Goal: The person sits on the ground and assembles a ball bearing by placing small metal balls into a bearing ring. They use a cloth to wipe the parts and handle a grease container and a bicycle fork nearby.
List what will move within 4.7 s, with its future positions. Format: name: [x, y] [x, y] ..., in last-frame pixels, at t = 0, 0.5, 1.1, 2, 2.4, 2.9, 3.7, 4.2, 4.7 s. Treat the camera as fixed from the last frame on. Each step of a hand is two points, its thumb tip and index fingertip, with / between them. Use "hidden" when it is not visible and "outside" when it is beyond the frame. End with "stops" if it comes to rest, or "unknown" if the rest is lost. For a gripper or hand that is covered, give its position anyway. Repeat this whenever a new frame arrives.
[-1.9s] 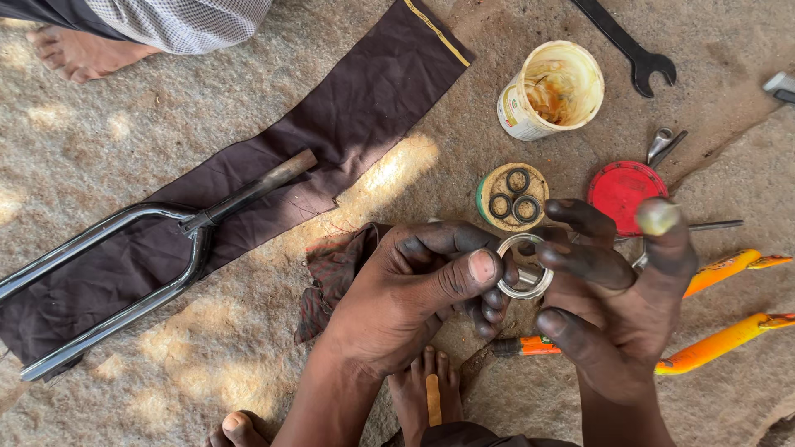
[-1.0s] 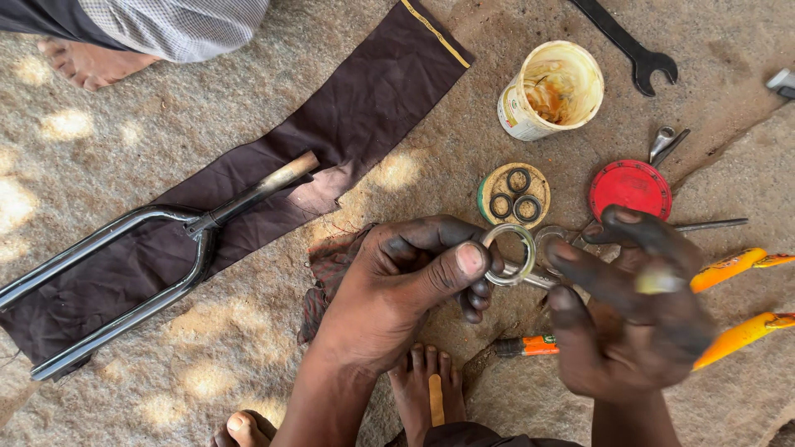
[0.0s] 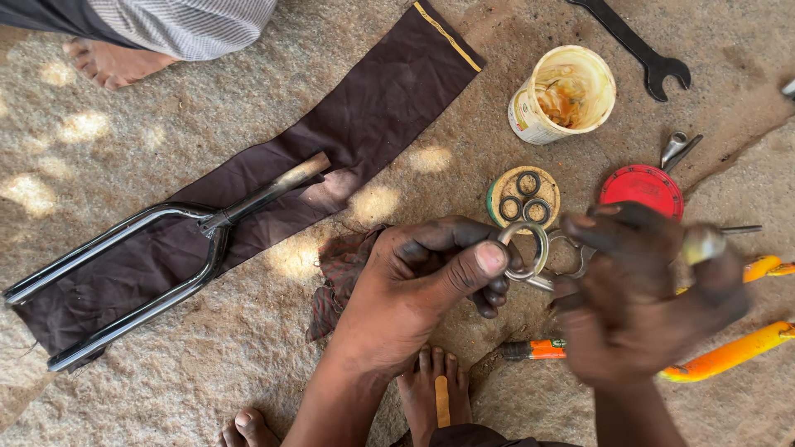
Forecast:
silver bearing ring: [522, 251] [513, 239] [500, 224] [518, 255] [512, 241] [502, 243] [522, 254] [529, 266] [525, 262]
left hand: [497, 254]/[512, 260] [494, 249]/[507, 245] [482, 249]/[497, 239] [491, 251]/[506, 255] [481, 236]/[505, 238] [471, 240]/[493, 242] [488, 254]/[512, 254] [501, 266]/[518, 271] [497, 259]/[514, 268]
right hand: [577, 275]/[637, 232] [541, 265]/[631, 244] [531, 287]/[639, 272] [584, 338]/[646, 181] [510, 332]/[622, 232] [517, 300]/[616, 245] [534, 275]/[565, 255] [562, 281]/[630, 268] [560, 270]/[682, 229]

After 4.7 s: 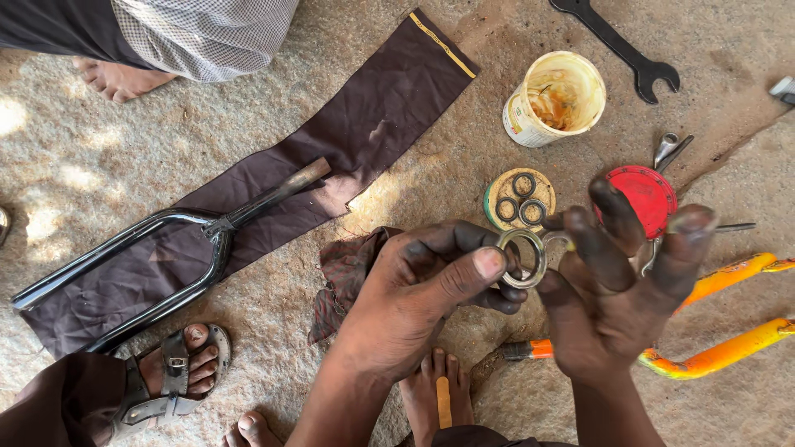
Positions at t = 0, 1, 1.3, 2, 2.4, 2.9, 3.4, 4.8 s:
silver bearing ring: [520, 258] [498, 255] [495, 227] [524, 246] [510, 248] [518, 258] [510, 238] [505, 249]
left hand: [493, 256]/[510, 265] [474, 261]/[488, 259] [479, 244]/[489, 237] [512, 283]/[515, 257] [481, 248]/[499, 251] [492, 262]/[507, 260] [490, 255]/[498, 244] [489, 272]/[487, 224]
right hand: [556, 268]/[672, 224] [543, 289]/[665, 247] [499, 304]/[576, 309] [518, 267]/[693, 224] [506, 331]/[640, 241] [538, 358]/[632, 252] [499, 346]/[597, 274] [559, 324]/[638, 209]

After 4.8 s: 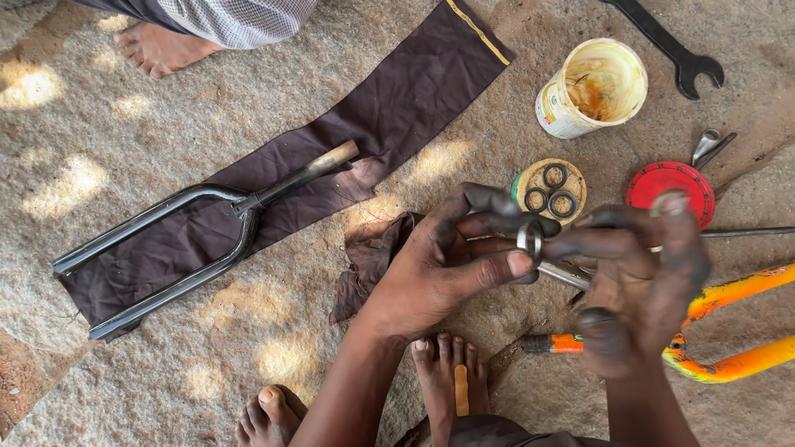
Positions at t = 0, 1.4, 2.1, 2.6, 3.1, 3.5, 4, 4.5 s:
silver bearing ring: [530, 241] [531, 189] [541, 193] [549, 196] stops
white grease tub: [593, 88] [593, 88] [593, 88] [608, 90] [615, 87] [620, 90] [623, 91] [628, 88]
left hand: [517, 261]/[515, 214] [531, 206]/[532, 159] [536, 227]/[569, 163] [596, 97]/[562, 102] [596, 99]/[575, 100] [596, 94]/[578, 91] [597, 95]/[578, 94] [606, 94]/[585, 85]
right hand: [587, 317]/[677, 204] [583, 302]/[630, 246] [612, 270]/[668, 219] [614, 175]/[652, 115] [648, 186]/[671, 124] [671, 176]/[656, 137] [674, 170]/[666, 112] [717, 170]/[697, 136]

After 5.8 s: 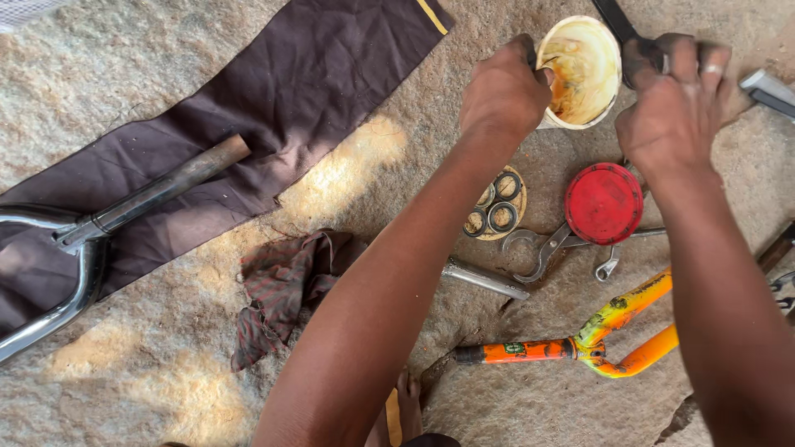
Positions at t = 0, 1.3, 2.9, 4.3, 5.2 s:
white grease tub: [574, 75] [579, 75] [543, 89] [556, 85] [556, 85]
red plastic lid: [604, 202] [604, 203] [566, 51] [595, 72] [595, 72]
crumpled dark rag: [289, 288] [289, 288] [289, 288] [269, 353] [235, 387]
left hand: [549, 73]/[533, 59] [551, 69]/[531, 65] [362, 101]/[371, 58] [288, 318]/[322, 314] [186, 359]/[181, 348]
right hand: [645, 123]/[633, 58] [622, 198]/[670, 152] [543, 66]/[566, 54] [323, 364]/[297, 346] [533, 179]/[536, 140]

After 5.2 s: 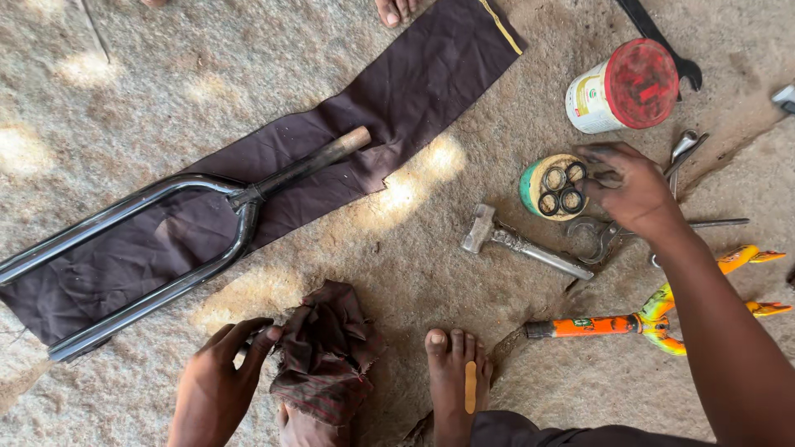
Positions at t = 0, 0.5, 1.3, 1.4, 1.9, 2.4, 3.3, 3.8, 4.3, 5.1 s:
dark bearing ring: [575, 173] [580, 168] [634, 97] stops
dark bearing ring: [571, 200] [571, 200] [571, 200] [571, 200] [573, 196] [669, 131] [661, 112] stops
right hand: [580, 186]/[582, 151] [576, 188]/[578, 151] [637, 117]/[662, 71] [642, 135]/[662, 98] [572, 220]/[586, 159] [653, 158]/[719, 94] [540, 187]/[570, 136] [556, 200]/[592, 130] [549, 192]/[586, 127] [544, 239]/[568, 183]

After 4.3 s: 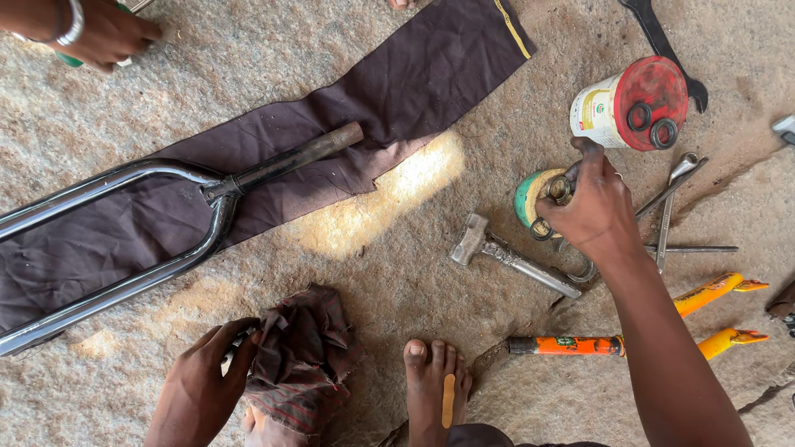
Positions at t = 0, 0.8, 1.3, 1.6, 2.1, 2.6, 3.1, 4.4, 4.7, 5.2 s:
silver bearing ring: [558, 189] [558, 189] [558, 189] [558, 189] [569, 188] [669, 93] [657, 81] hidden hidden hidden
dark bearing ring: [542, 227] [545, 229] [669, 132] [670, 116] [673, 89] [673, 89] [673, 89] hidden hidden hidden
green jar with cream lid: [548, 202] [548, 202] [548, 202] [548, 202] [548, 202] [548, 202] [548, 202] [374, 301] [402, 333] [379, 343]
left hand: [256, 340]/[251, 323] [257, 340]/[252, 322] [259, 339]/[251, 323] [257, 344]/[248, 327] [256, 337]/[249, 321] [257, 341]/[248, 323] [257, 344]/[248, 330] [347, 233]/[411, 249] [394, 262]/[435, 267] [359, 263]/[410, 286]
right hand: [542, 202]/[585, 138] [533, 249]/[562, 195] [625, 149]/[679, 102] [682, 100]/[730, 60] [563, 206]/[587, 161] [647, 123]/[695, 79] [670, 117]/[703, 81] [366, 344]/[351, 279] [401, 387]/[383, 333] [366, 397]/[349, 341]

